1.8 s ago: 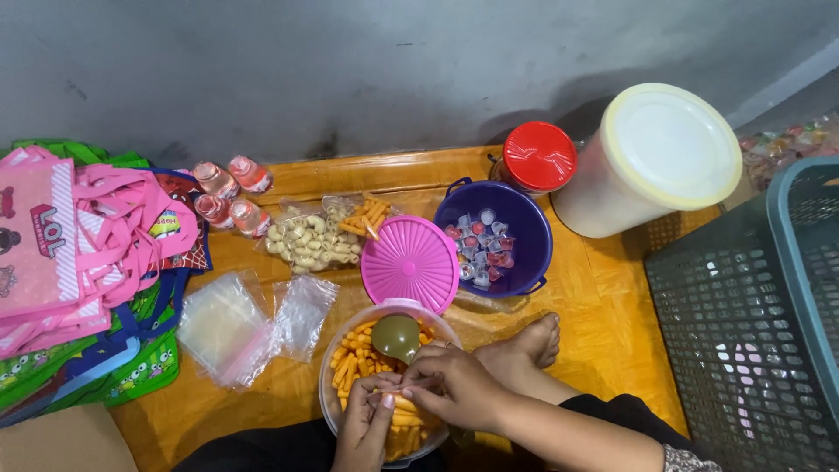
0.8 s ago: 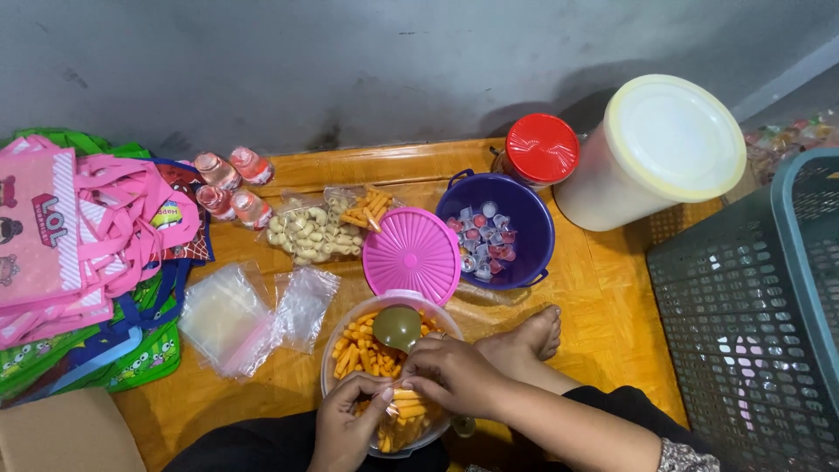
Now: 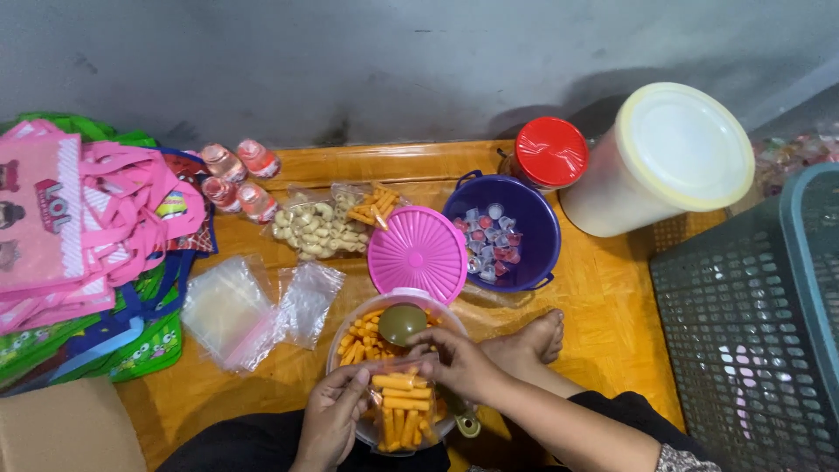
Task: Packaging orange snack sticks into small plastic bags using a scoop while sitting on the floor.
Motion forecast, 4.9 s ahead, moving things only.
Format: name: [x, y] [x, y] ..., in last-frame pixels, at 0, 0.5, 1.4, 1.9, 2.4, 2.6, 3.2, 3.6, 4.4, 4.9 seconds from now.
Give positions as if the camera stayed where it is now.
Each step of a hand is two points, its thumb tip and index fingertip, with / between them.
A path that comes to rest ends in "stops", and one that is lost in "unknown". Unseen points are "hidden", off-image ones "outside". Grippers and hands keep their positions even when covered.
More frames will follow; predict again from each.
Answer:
small clear bag of orange snack sticks: [402, 405] [348, 236] [329, 213] stops
small clear zip bag: hidden hidden [242, 327] [263, 343] [403, 403] [406, 388] [423, 444] [440, 467] [301, 398] [322, 390]
olive green plastic scoop: [422, 354] [422, 354] [422, 354] [422, 354] [422, 354] [422, 354] [422, 354] [422, 354] [433, 358] [472, 341]
left hand: [363, 373]/[374, 369] [267, 354]/[272, 342] [231, 338]/[234, 341] [260, 342]/[254, 328] [394, 420]/[402, 380] [405, 394]/[404, 376] [431, 468]/[438, 412] outside/[441, 404] [303, 402]/[279, 334] [324, 389]/[325, 352]
right hand: [417, 367]/[408, 344] [372, 216]/[397, 198] [500, 360]/[491, 335] [484, 373]/[474, 337] [438, 410]/[432, 374] [430, 415]/[423, 353] [456, 458]/[439, 445] outside [466, 428]/[442, 416] [478, 346]/[467, 339]

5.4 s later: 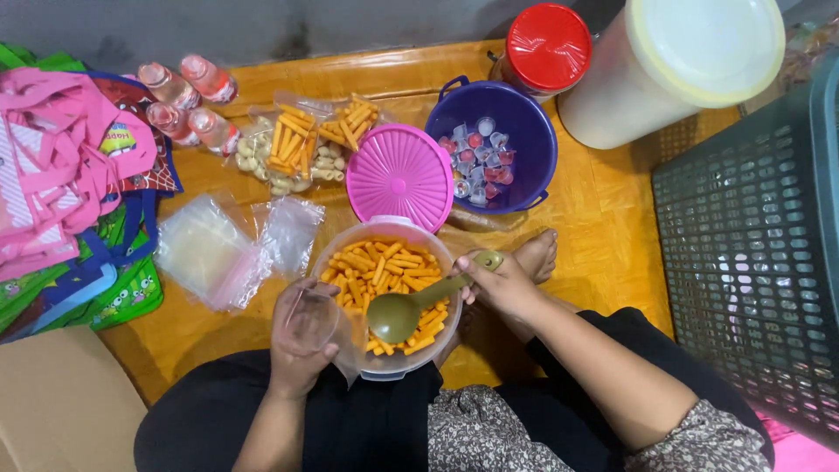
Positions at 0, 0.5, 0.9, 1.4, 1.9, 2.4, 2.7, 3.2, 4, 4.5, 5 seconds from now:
small clear zip bag: [316, 326] [276, 329] [306, 333] [342, 324] [356, 323] [324, 319] [325, 321] [334, 322] [346, 319] stops
olive green plastic scoop: [430, 295] [412, 304] [415, 316] [466, 265] [457, 298] [422, 290] [463, 278] [463, 272] [455, 287] [439, 285] [461, 270]
left hand: [338, 345]/[311, 281] [288, 334]/[266, 285] [330, 353]/[288, 283] [374, 343]/[326, 288] [385, 343]/[340, 285] [345, 323]/[312, 278] [346, 333]/[310, 279] [360, 334]/[319, 281] [373, 339]/[332, 284] stops
right hand: [460, 261]/[450, 275] [434, 307]/[430, 310] [443, 293]/[436, 301] [528, 241]/[513, 258] [522, 373]/[503, 341] [421, 331]/[423, 322] [491, 260]/[480, 291] [517, 226]/[491, 256] [515, 339]/[486, 321] [433, 312]/[433, 304] [486, 247]/[478, 270]

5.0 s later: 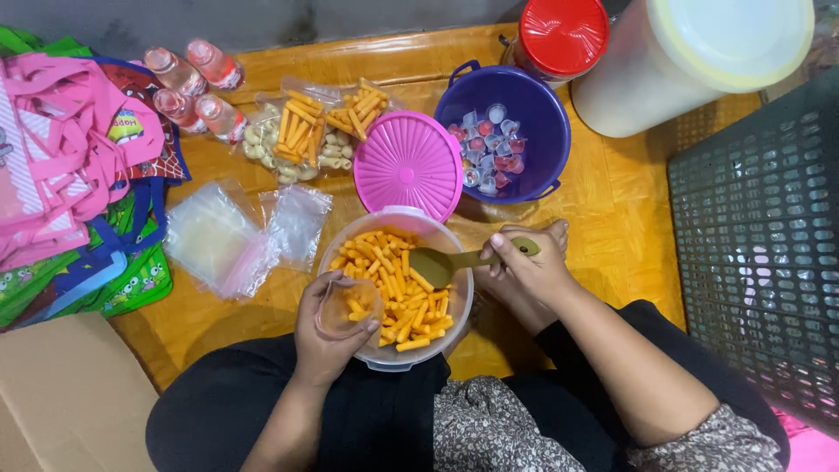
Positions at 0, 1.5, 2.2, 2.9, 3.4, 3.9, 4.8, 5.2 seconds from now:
small clear zip bag: [351, 311] [357, 310] [358, 311] [360, 308] [358, 311] [349, 309] [330, 313] [331, 311]
olive green plastic scoop: [469, 258] [455, 269] [456, 277] [481, 246] [455, 286] [460, 262] [456, 267] [440, 274]
left hand: [378, 322]/[335, 271] [386, 330]/[342, 274] [385, 331]/[344, 274] [384, 329]/[343, 273] [384, 327]/[346, 273] [373, 325]/[341, 274] [336, 321]/[313, 272] [347, 327]/[319, 273]
right hand: [495, 235]/[487, 258] [462, 282]/[458, 282] [458, 275]/[459, 283] [543, 206]/[518, 229] [531, 350]/[500, 329] [476, 253]/[474, 270] [482, 250]/[475, 266] [476, 248]/[460, 263]

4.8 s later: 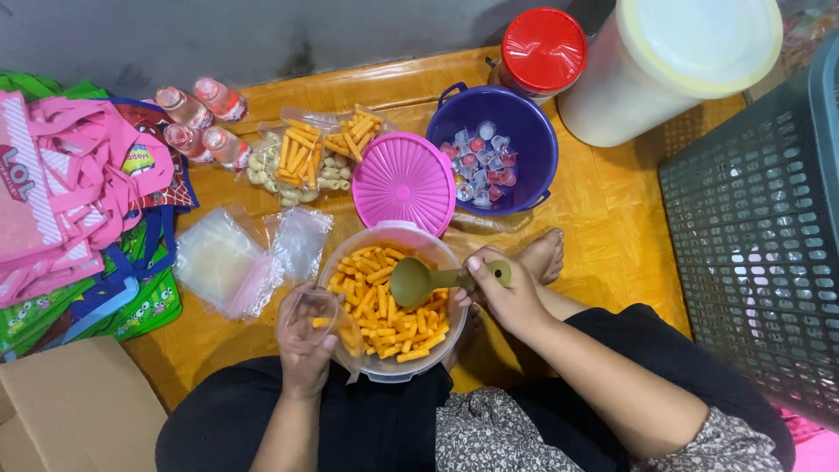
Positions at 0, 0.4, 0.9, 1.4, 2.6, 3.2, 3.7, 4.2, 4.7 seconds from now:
small clear zip bag: [328, 326] [328, 325] [350, 328] [307, 343] [266, 325] [254, 341] [269, 345] [295, 343] [288, 355]
olive green plastic scoop: [447, 278] [434, 286] [463, 278] [506, 328] [391, 285] [432, 268] [446, 275] [446, 276] [440, 267]
clear round tub of orange snack sticks: [392, 302] [392, 302] [392, 302] [392, 302] [388, 304] [383, 312] [382, 319] stops
left hand: [333, 334]/[311, 287] [344, 339]/[317, 288] [376, 340]/[339, 292] [325, 348]/[282, 303] [258, 307]/[226, 292] [255, 329]/[211, 320] [281, 331]/[231, 317] [322, 340]/[267, 322] [292, 368]/[236, 325]
right hand: [470, 260]/[465, 276] [466, 259]/[452, 275] [541, 297]/[506, 293] [555, 399]/[547, 376] [378, 290]/[374, 283] [445, 251]/[429, 262] [485, 241]/[462, 258] [477, 244]/[456, 262] [481, 242]/[458, 252]

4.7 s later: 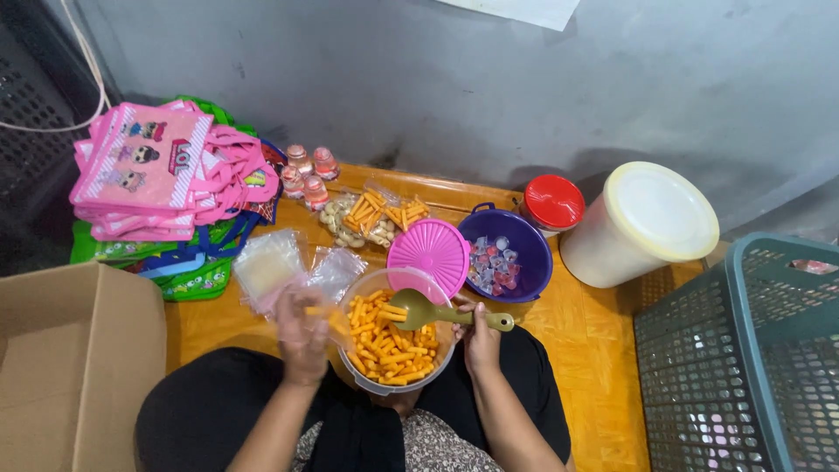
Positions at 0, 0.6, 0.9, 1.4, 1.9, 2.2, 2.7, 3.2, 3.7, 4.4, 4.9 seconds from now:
small clear zip bag: [325, 319] [367, 322] [371, 322] [329, 327] [335, 327] [336, 328] [363, 329] [344, 328] [340, 327] [342, 328] [329, 328]
olive green plastic scoop: [446, 315] [462, 305] [447, 312] [443, 348] [426, 357] [413, 358] [462, 320] [442, 317] [425, 319] [411, 307] [401, 316]
left hand: [327, 324]/[299, 286] [386, 335]/[362, 294] [392, 331]/[372, 294] [335, 327]/[314, 293] [349, 334]/[326, 298] [350, 334]/[327, 297] [386, 342]/[360, 300] [363, 337]/[337, 297] [358, 337]/[333, 298] [358, 336]/[337, 299] [344, 332]/[320, 295]
right hand: [482, 304]/[462, 308] [503, 298]/[478, 302] [486, 322]/[460, 321] [465, 341]/[456, 353] [446, 354]/[439, 363] [434, 354]/[429, 359] [496, 337]/[486, 343] [448, 329]/[447, 329] [436, 319]/[434, 328] [425, 305]/[421, 309] [421, 306]/[421, 311]

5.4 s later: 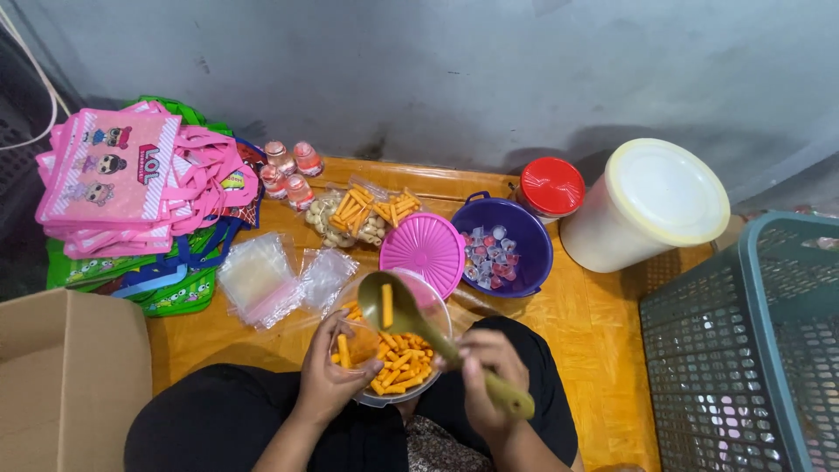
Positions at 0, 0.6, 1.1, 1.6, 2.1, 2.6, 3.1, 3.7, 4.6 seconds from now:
small clear zip bag: [351, 349] [314, 357] [321, 355] [344, 350] [330, 365] [325, 362] [322, 364] [328, 359] [303, 376]
olive green plastic scoop: [435, 340] [428, 328] [431, 332] [437, 339] [421, 315] [431, 315] [443, 319] [438, 334] [419, 315]
left hand: [378, 366]/[347, 312] [339, 363]/[306, 317] [347, 367]/[318, 319] [370, 368]/[342, 315] [335, 354]/[328, 324] [333, 354]/[324, 327] [335, 361]/[320, 327] [350, 371]/[325, 325] [314, 369]/[290, 328]
right hand: [469, 358]/[458, 363] [438, 332]/[435, 339] [455, 319]/[453, 329] [475, 353]/[467, 351] [416, 339]/[416, 326] [442, 310]/[441, 316] [457, 308]/[455, 318] [455, 326]/[453, 333] [417, 327]/[418, 324]

